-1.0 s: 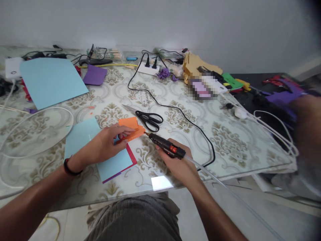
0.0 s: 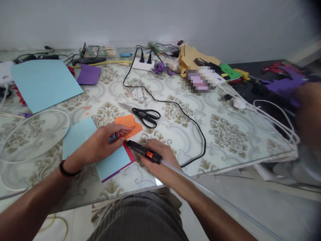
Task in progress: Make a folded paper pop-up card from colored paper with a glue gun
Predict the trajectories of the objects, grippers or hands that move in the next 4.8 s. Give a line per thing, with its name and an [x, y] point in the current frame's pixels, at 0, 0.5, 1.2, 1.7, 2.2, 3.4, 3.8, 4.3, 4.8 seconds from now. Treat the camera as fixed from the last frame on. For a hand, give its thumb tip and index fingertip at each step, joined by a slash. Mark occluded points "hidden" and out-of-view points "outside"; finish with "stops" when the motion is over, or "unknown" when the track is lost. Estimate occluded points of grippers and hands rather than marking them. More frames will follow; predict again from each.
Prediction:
black hot glue gun: [146, 153] [144, 153] [142, 152] [150, 149] [142, 154] [169, 145] [180, 149] [179, 154] [175, 141]
orange paper strip: [132, 133] [133, 134] [133, 133] [132, 133] [133, 133] [131, 134] [128, 134] [125, 136] [122, 137]
left hand: [124, 138]/[131, 131] [127, 137]/[131, 131] [126, 137]/[130, 131] [126, 137]/[130, 131] [127, 137]/[130, 131] [125, 130]/[128, 126] [233, 147]/[224, 149] [223, 149]/[230, 163] [200, 110]/[192, 118]
right hand: [141, 153]/[149, 159] [137, 154]/[145, 159] [139, 154]/[145, 159] [145, 151]/[152, 157] [138, 154]/[144, 158] [155, 152]/[153, 151] [165, 154]/[157, 149] [165, 159]/[158, 146] [161, 149]/[158, 149]

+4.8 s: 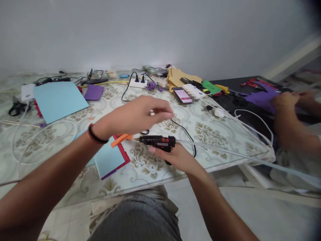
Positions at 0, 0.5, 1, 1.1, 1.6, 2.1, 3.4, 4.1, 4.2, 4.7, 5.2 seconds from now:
black hot glue gun: [160, 142] [172, 126] [169, 126] stops
orange paper strip: [119, 140] [123, 138] [123, 137] [124, 137] [124, 137] [125, 137] [124, 138] [128, 137] [128, 137] [126, 139] [126, 142]
left hand: [168, 117]/[167, 123] [121, 137]/[124, 138] [120, 139]/[122, 143] [121, 139]/[121, 143] [121, 140]/[119, 144] [120, 141]/[119, 143] [128, 139]/[119, 144] [129, 138]/[121, 144] [129, 138]/[122, 144] [120, 145]/[127, 136] [120, 146]/[128, 135]
right hand: [149, 148]/[148, 150] [170, 121]/[170, 136] [148, 131]/[152, 142] [135, 139]/[138, 146] [118, 146]/[121, 148] [119, 141]/[125, 147] [129, 134]/[131, 143] [127, 134]/[131, 143] [127, 135]/[131, 144] [123, 138]/[127, 147] [127, 138]/[131, 138]

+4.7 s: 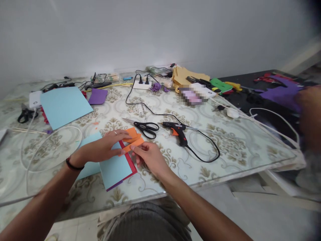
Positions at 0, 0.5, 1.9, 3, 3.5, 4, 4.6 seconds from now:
black hot glue gun: [178, 129] [178, 129] [178, 129] [179, 129] [178, 129] [208, 119] [157, 162]
right hand: [129, 144]/[133, 154] [134, 144]/[137, 143] [140, 140]/[138, 135] [181, 134]/[182, 135] [177, 136]/[183, 136] [196, 132]/[198, 129] [147, 164]/[153, 167]

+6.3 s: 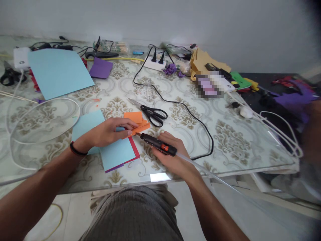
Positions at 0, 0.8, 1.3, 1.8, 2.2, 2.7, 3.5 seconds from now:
black hot glue gun: [160, 145] [170, 142] [171, 139] [188, 122] stops
left hand: [132, 133]/[137, 128] [133, 133]/[138, 129] [133, 132]/[137, 128] [136, 133]/[138, 127] [147, 130]/[145, 127] [144, 129]/[145, 124] [133, 132]/[137, 124]
right hand: [153, 146]/[160, 152] [162, 142]/[168, 148] [163, 138]/[170, 145] [191, 129]/[189, 122] [160, 118]/[157, 122] [143, 130]/[149, 136] [137, 133]/[141, 135]

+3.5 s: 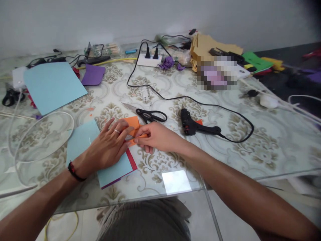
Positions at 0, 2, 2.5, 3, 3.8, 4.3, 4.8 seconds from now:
orange paper strip: [134, 141] [122, 147] [117, 162] [99, 149] [102, 150] [103, 151] [109, 151]
folded multicolored paper card with light blue cover: [115, 167] [109, 173] [135, 183] [131, 169] [131, 134] [136, 162] [134, 162]
left hand: [129, 141]/[133, 131] [103, 148]/[114, 150] [116, 149]/[129, 157] [113, 157]/[108, 152] [119, 153]/[117, 133] [111, 162]/[110, 146] [113, 162]/[117, 142]
right hand: [133, 142]/[137, 144] [131, 143]/[139, 148] [128, 151]/[130, 151] [120, 141]/[120, 129] [127, 142]/[122, 135] [137, 153]/[121, 143] [137, 152]/[122, 144]

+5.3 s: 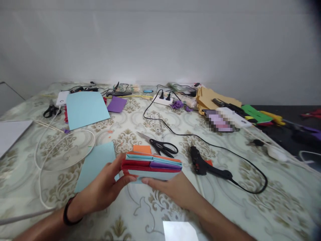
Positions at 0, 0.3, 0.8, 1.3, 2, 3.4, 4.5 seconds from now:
orange paper strip: hidden hidden hidden [134, 170] hidden [138, 185] [123, 160]
folded multicolored paper card with light blue cover: [151, 167] [153, 180] [149, 173] [153, 167] [158, 196] [154, 207] [132, 163]
left hand: [132, 176]/[139, 161] [136, 177]/[137, 169] [137, 176]/[134, 179] [138, 170]/[139, 168] [138, 189]/[143, 179] [134, 189]/[143, 181] [127, 154]/[125, 144]
right hand: [139, 177]/[138, 162] [143, 181]/[137, 169] [140, 179]/[138, 162] [144, 172]/[141, 156] [145, 188]/[138, 179] [152, 191]/[140, 182] [171, 146]/[171, 141]

